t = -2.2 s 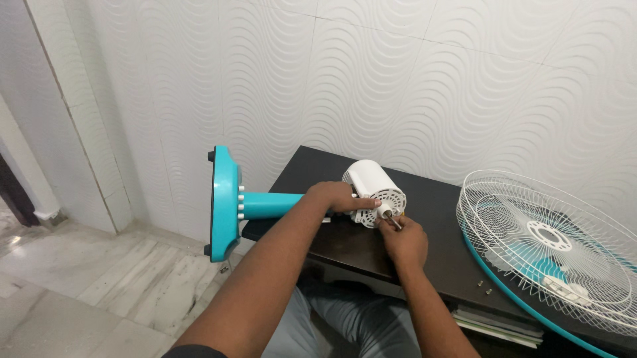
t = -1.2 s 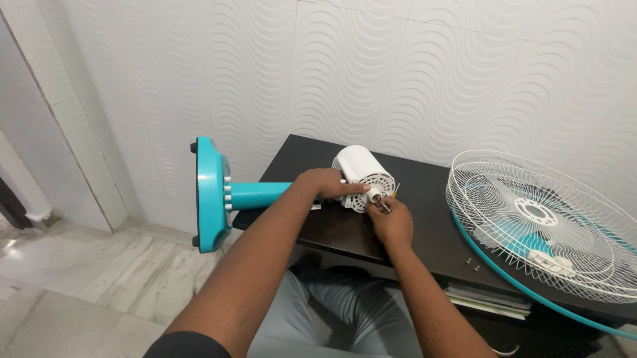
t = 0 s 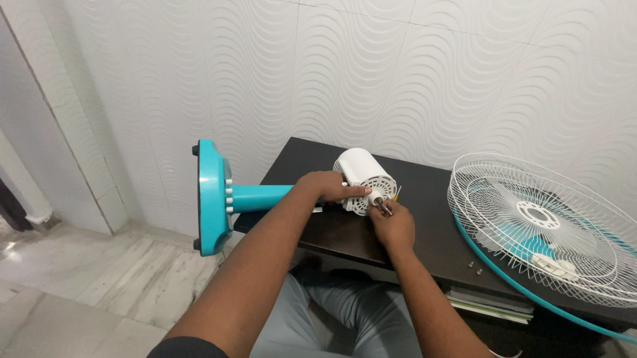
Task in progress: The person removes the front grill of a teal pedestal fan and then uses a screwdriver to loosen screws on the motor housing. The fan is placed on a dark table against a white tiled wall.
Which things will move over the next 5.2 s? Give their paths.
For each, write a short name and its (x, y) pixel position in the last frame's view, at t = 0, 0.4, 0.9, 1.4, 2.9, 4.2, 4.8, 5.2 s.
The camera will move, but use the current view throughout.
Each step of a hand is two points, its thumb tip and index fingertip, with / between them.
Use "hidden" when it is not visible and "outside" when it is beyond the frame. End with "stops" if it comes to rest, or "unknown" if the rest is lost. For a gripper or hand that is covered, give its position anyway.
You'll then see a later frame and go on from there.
yellow-handled screwdriver: (396, 197) (396, 196) (398, 198) (404, 201) (522, 280) (525, 284) (406, 243) (365, 225)
left hand: (370, 196)/(343, 188) (370, 195)/(344, 188) (370, 196)/(344, 189) (371, 196)/(344, 190) (366, 195)/(334, 203) (364, 196)/(333, 201) (366, 193)/(339, 194) (367, 194)/(339, 191)
right hand: (371, 209)/(376, 211) (371, 206)/(377, 209) (371, 209)/(380, 207) (381, 207)/(385, 206) (484, 283)/(488, 283) (486, 286)/(491, 286) (396, 261)/(396, 261) (371, 227)/(365, 224)

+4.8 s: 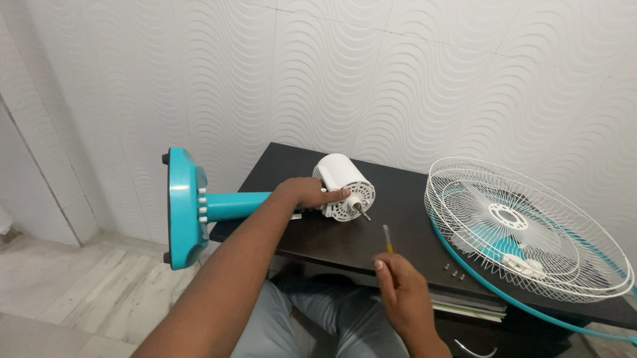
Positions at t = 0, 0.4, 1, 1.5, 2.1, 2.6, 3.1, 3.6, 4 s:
yellow-handled screwdriver: (389, 246) (349, 228) (357, 227) (355, 225) stops
right hand: (380, 264)/(380, 264) (354, 230)/(349, 228) (372, 226)/(355, 222) (361, 225)/(354, 224) (359, 227)/(355, 221) (360, 227)/(353, 220) (354, 227)/(353, 236) stops

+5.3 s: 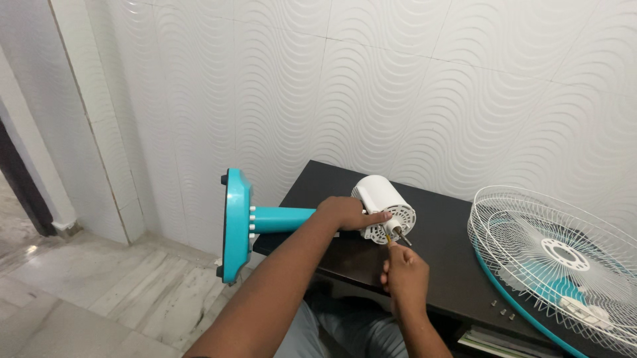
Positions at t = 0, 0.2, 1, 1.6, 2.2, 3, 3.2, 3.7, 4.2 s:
right hand: (392, 243)/(383, 248) (385, 247)/(389, 241) (391, 242)/(396, 251) (399, 239)/(401, 257) (390, 244)/(398, 243) (400, 233)/(398, 241) (399, 235)/(401, 239) (389, 243)/(396, 238) (394, 240)/(397, 244)

